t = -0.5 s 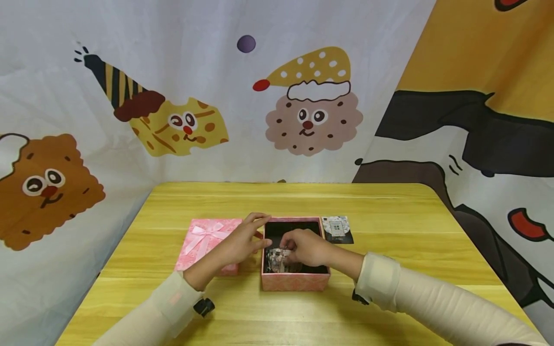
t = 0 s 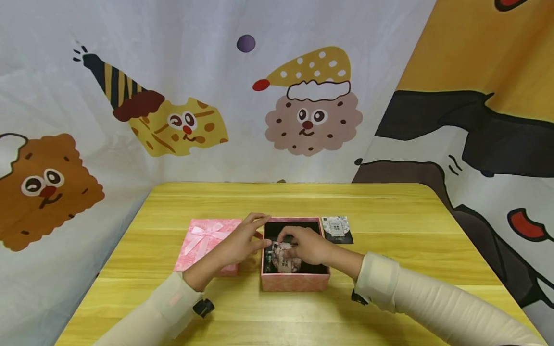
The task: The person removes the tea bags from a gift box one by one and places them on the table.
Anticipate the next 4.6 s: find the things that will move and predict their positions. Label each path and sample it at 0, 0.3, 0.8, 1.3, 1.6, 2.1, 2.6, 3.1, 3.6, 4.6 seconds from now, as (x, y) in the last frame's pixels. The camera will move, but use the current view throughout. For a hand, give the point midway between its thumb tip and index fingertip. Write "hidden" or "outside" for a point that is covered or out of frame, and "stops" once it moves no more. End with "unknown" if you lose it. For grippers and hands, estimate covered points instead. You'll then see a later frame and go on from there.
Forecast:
pink and black tea bag: (286, 259) (285, 260) (283, 258) (282, 256) (282, 253) (284, 249) (287, 244) (297, 239) (312, 233) (337, 232)
right hand: (281, 250) (279, 257) (279, 253) (275, 251) (276, 247) (277, 241) (280, 234) (290, 229) (307, 222) (333, 216)

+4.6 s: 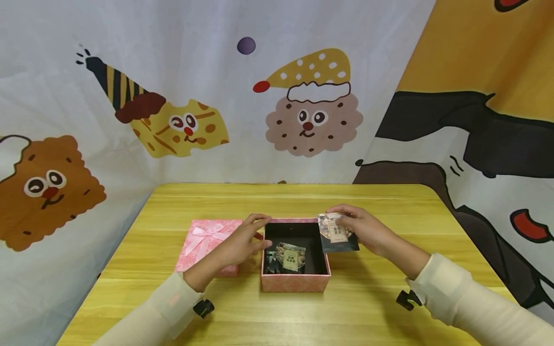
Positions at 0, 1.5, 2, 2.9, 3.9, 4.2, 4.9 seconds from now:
pink and black tea bag: (338, 233) (347, 245) (345, 253) (345, 265) stops
right hand: (333, 216) (347, 231) (346, 240) (348, 253) (346, 240) (342, 237) (337, 227)

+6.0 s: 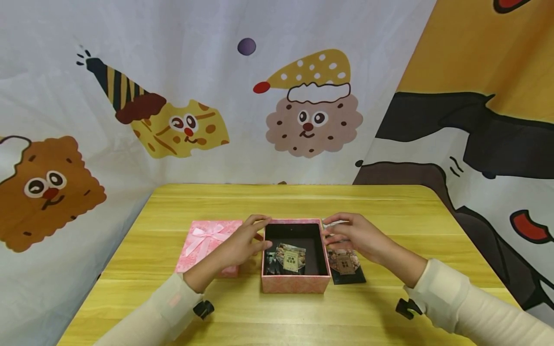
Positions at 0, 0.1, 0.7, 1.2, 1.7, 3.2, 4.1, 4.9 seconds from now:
yellow and black tea bag: (291, 260) (291, 260) (291, 260) (291, 260) (291, 260) (280, 264) (281, 260) (285, 253)
right hand: (328, 226) (326, 226) (312, 226) (295, 226) (283, 229) (283, 259) (278, 260) (279, 245)

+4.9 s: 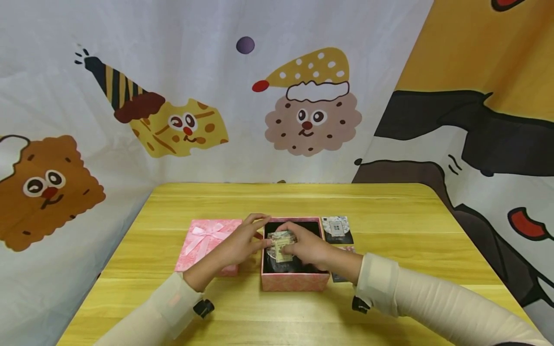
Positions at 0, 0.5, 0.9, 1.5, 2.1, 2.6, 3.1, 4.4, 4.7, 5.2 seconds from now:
yellow and black tea bag: (284, 252) (289, 248) (296, 246) (310, 242) (327, 238) (343, 240) (351, 249) (350, 288) (349, 297) (351, 307)
right hand: (279, 244) (284, 236) (292, 235) (305, 230) (325, 225) (338, 227) (345, 235) (348, 270) (346, 280) (348, 292)

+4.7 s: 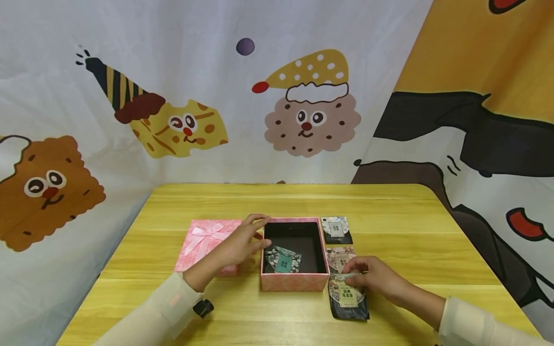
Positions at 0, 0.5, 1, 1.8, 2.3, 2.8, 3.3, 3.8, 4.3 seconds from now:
yellow and black tea bag: (348, 297) (350, 306) stops
right hand: (345, 280) (347, 292) (346, 282) (338, 257) (333, 243) (323, 238) (310, 229) (296, 227) (283, 231)

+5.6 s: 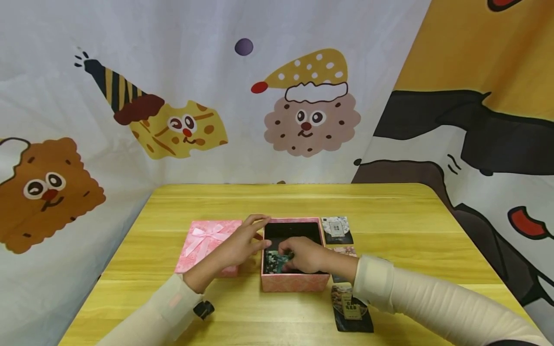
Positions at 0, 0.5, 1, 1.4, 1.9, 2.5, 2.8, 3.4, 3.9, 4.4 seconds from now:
teal and black tea bag: (280, 262) (281, 261) (283, 256) (283, 255) (288, 252) (302, 243) (313, 237) (338, 224) (359, 220) (370, 218)
right hand: (283, 268) (282, 264) (274, 253) (276, 250) (280, 244) (294, 233) (306, 226) (335, 213) (355, 209) (369, 206)

